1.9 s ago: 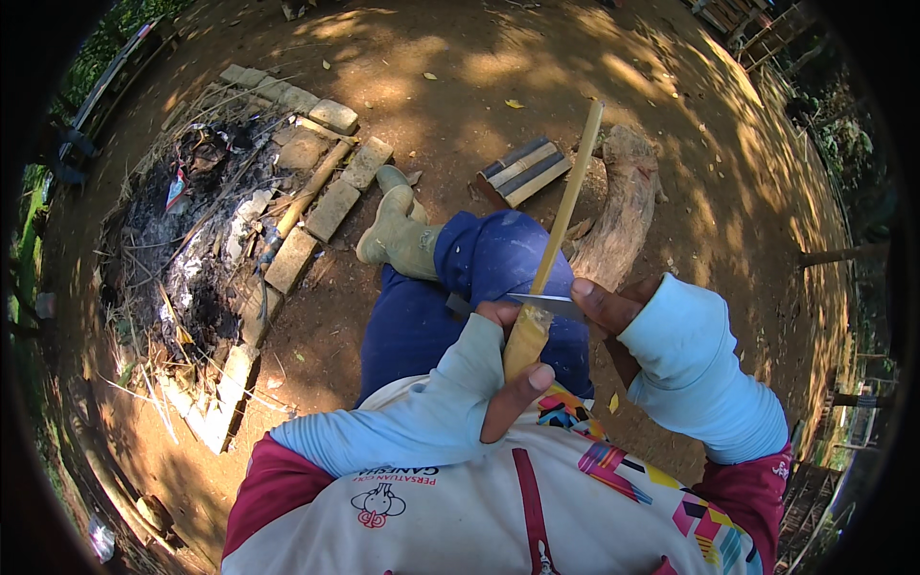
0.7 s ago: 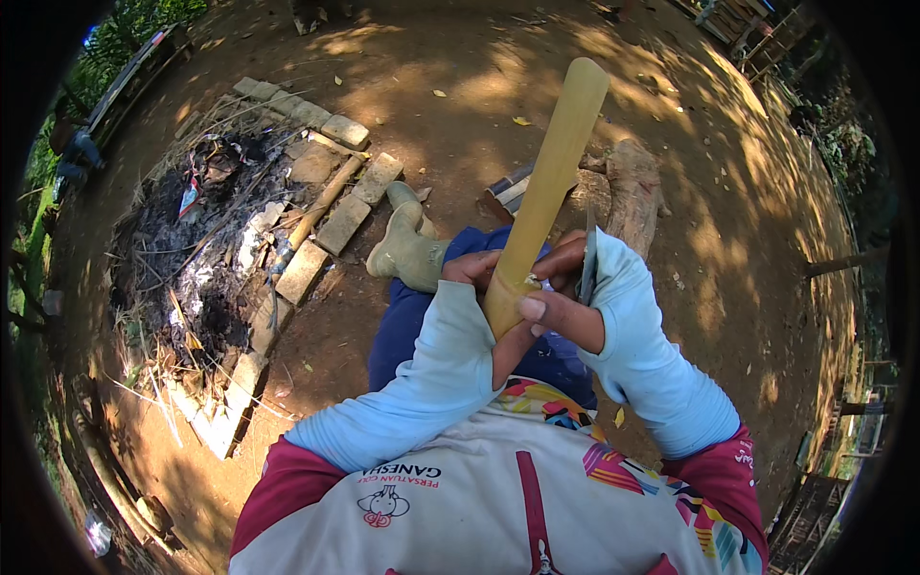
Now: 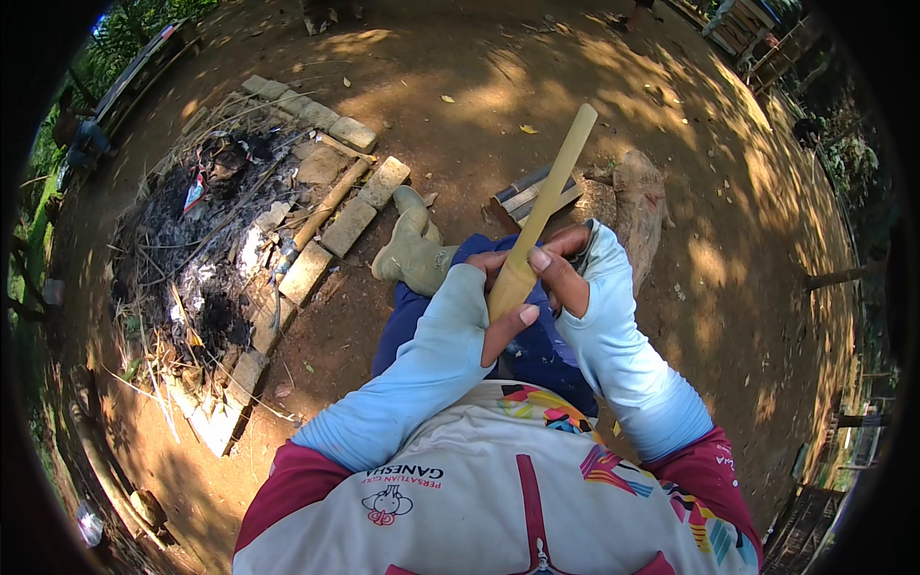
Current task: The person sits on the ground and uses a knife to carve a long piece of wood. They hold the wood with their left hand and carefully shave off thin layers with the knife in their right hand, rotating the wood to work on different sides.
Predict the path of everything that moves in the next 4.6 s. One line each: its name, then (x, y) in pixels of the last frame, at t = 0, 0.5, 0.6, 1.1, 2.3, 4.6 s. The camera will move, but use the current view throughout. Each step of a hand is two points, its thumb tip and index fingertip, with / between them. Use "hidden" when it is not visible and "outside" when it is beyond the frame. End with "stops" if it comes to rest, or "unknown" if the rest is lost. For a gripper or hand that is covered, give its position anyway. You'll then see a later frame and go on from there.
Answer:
long carved bamboo piece: (523, 253) (539, 261) (525, 252) (521, 258) (533, 272) (514, 261)
knife with black handle: (584, 252) (598, 249) (610, 254) (614, 303) (552, 341) (592, 294)
left hand: (532, 312)/(510, 259) (531, 308)/(533, 267) (520, 303)/(527, 262) (501, 297)/(528, 273) (531, 343)/(527, 291) (522, 313)/(506, 262)
right hand: (537, 255)/(548, 255) (572, 241)/(567, 250) (594, 237)/(586, 228) (614, 319)/(614, 273) (582, 369)/(569, 343) (588, 323)/(598, 297)

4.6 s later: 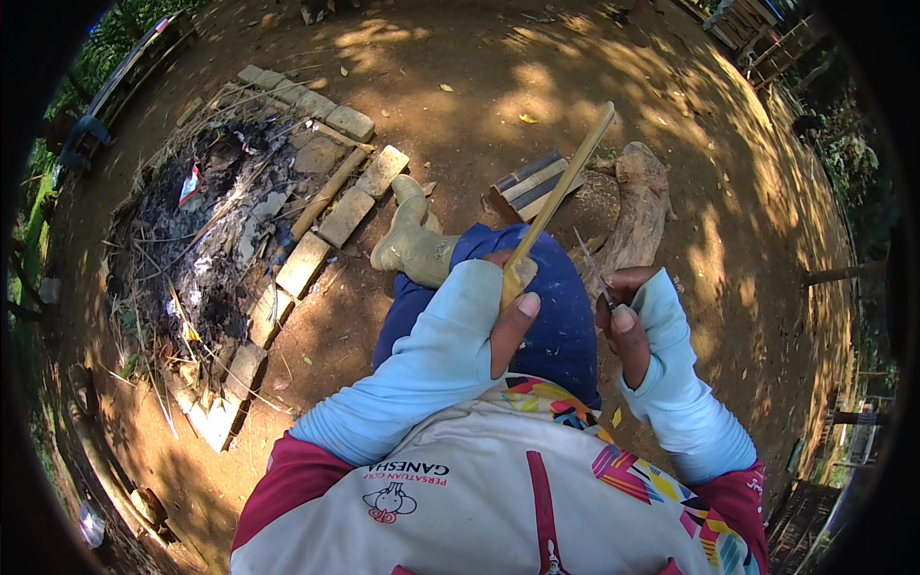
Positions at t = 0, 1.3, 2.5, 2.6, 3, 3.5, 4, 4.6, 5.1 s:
long carved bamboo piece: (523, 253) (464, 227) (506, 247) (508, 248) (499, 251) (498, 240) (498, 225) (514, 244) (475, 230)
knife with black handle: (604, 287) (596, 177) (555, 301) (555, 301) (547, 287) (572, 254) (530, 226) (539, 237) (585, 205)
left hand: (531, 306)/(514, 254) (489, 254)/(464, 225) (525, 311)/(512, 270) (525, 307)/(519, 272) (519, 282)/(504, 281) (525, 272)/(510, 261) (491, 223)/(505, 238) (503, 235)/(519, 268) (490, 260)/(489, 249)
right hand: (601, 318)/(609, 290) (563, 190)/(575, 195) (593, 325)/(589, 297) (595, 327)/(591, 299) (585, 318)/(572, 291) (584, 278)/(585, 248) (495, 249)/(498, 218) (520, 263)/(510, 238) (559, 217)/(562, 223)

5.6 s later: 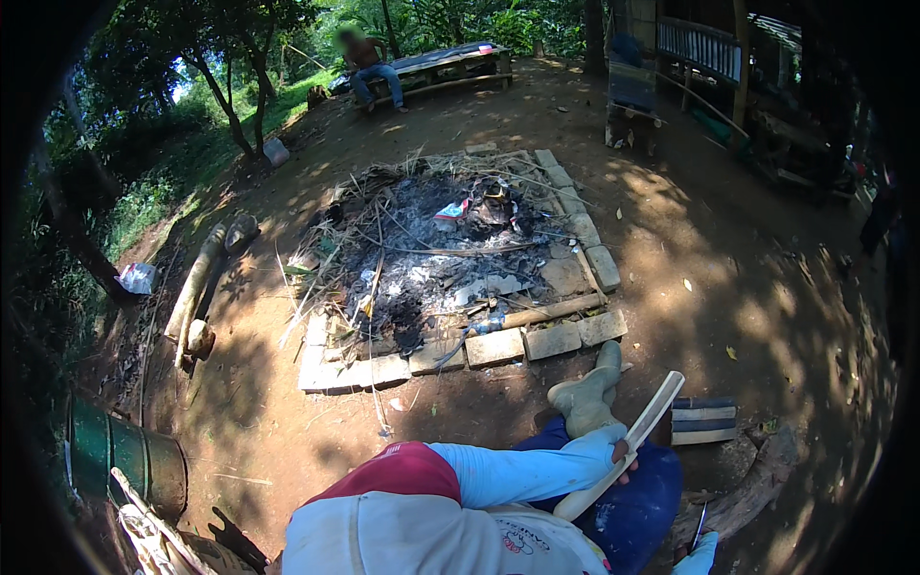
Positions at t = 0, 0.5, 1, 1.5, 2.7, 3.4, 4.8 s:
long carved bamboo piece: (630, 443) (628, 435) (646, 450) (683, 489) (736, 498) (649, 574) (687, 557)
knife with black handle: (697, 535) (688, 525) (716, 504) (771, 465) (769, 512) outside (730, 551)
left hand: (626, 444)/(635, 447) (637, 428)/(633, 445) (666, 450)/(649, 458) (717, 469)/(709, 478) (731, 509)/(747, 471) (687, 547)/(678, 553) (720, 534)/(704, 543)
right hand: (703, 528)/(697, 532) (684, 521)/(679, 530) (704, 496)/(701, 498) (760, 454)/(753, 450) (763, 508)/(762, 490) outside outside/(727, 566)

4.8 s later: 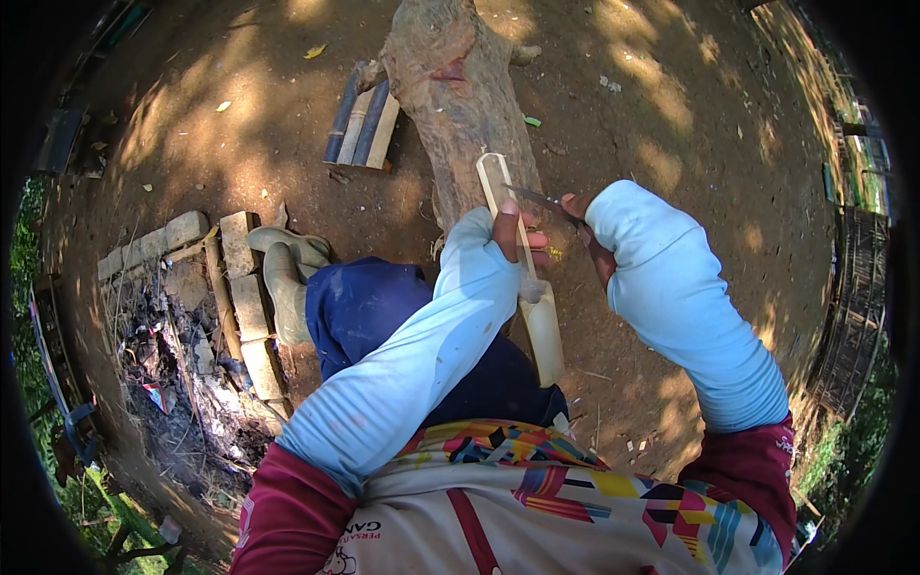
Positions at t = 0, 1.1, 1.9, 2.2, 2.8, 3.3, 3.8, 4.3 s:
knife with black handle: (558, 210) (548, 210) (541, 187) (541, 186) (541, 183) (540, 182) (540, 181) (547, 171)
left hand: (512, 204)/(520, 221) (505, 216)/(469, 205) (510, 215)/(470, 204) (507, 214)/(469, 205) (509, 214)/(471, 204) (508, 213)/(473, 203) (501, 211)/(470, 201) (512, 215)/(485, 201)
right hand: (603, 253)/(590, 227) (582, 268)/(580, 239) (587, 240)/(590, 224) (585, 238)/(589, 224) (579, 231)/(586, 226) (577, 226)/(584, 227) (574, 221)/(586, 230) (580, 207)/(600, 215)

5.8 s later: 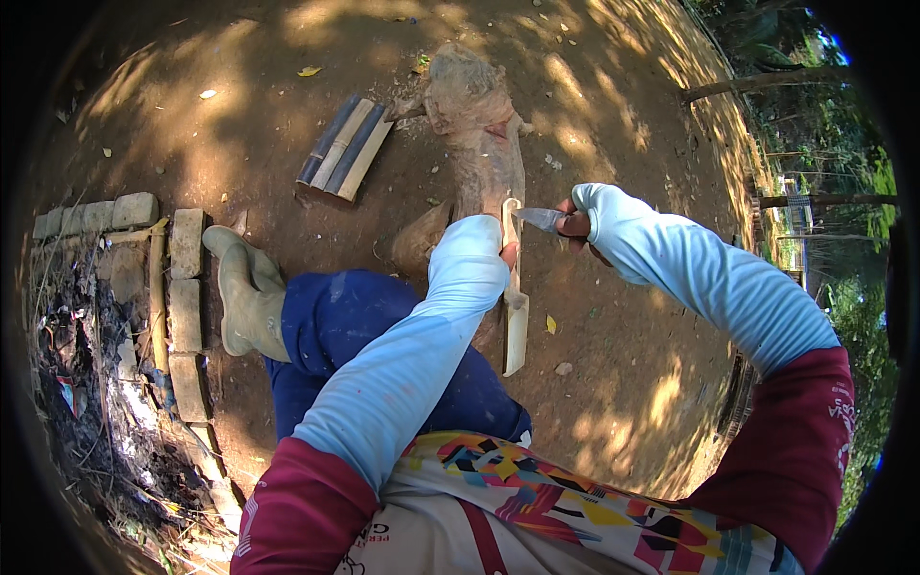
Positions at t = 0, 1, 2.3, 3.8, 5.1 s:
knife with black handle: (555, 221) (554, 218) (551, 216) (544, 213) (530, 213)
right hand: (564, 226)/(566, 217) (560, 218)/(570, 228) (576, 227)/(580, 216) (561, 224)/(577, 227) (509, 232)/(519, 222)

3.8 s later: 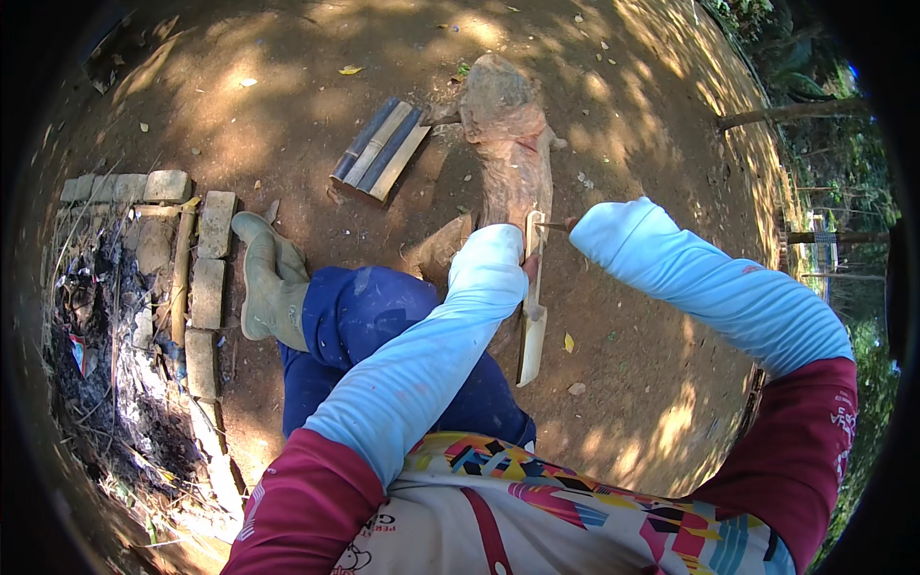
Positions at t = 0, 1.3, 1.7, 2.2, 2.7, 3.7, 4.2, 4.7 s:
long carved bamboo piece: (535, 299) (528, 299) (529, 292) (527, 286) (529, 277) (507, 324) (519, 295) (520, 278)
knife with black handle: (566, 227) (553, 227) (550, 233) (560, 243) (571, 263) (610, 298) (590, 266) (579, 198)
left hand: (531, 265)/(511, 250) (524, 261)/(508, 244) (519, 276)/(514, 244) (507, 259)/(498, 243) (554, 236)/(530, 208) (522, 301)/(516, 288) (522, 262)/(529, 277) (520, 250)/(528, 267)
right hand: (581, 239)/(598, 244) (531, 244)/(542, 235) (527, 250)/(536, 241) (541, 250)/(537, 244) (569, 281)/(559, 249) (595, 325)/(601, 293) (604, 287)/(598, 265) (610, 226)/(593, 208)

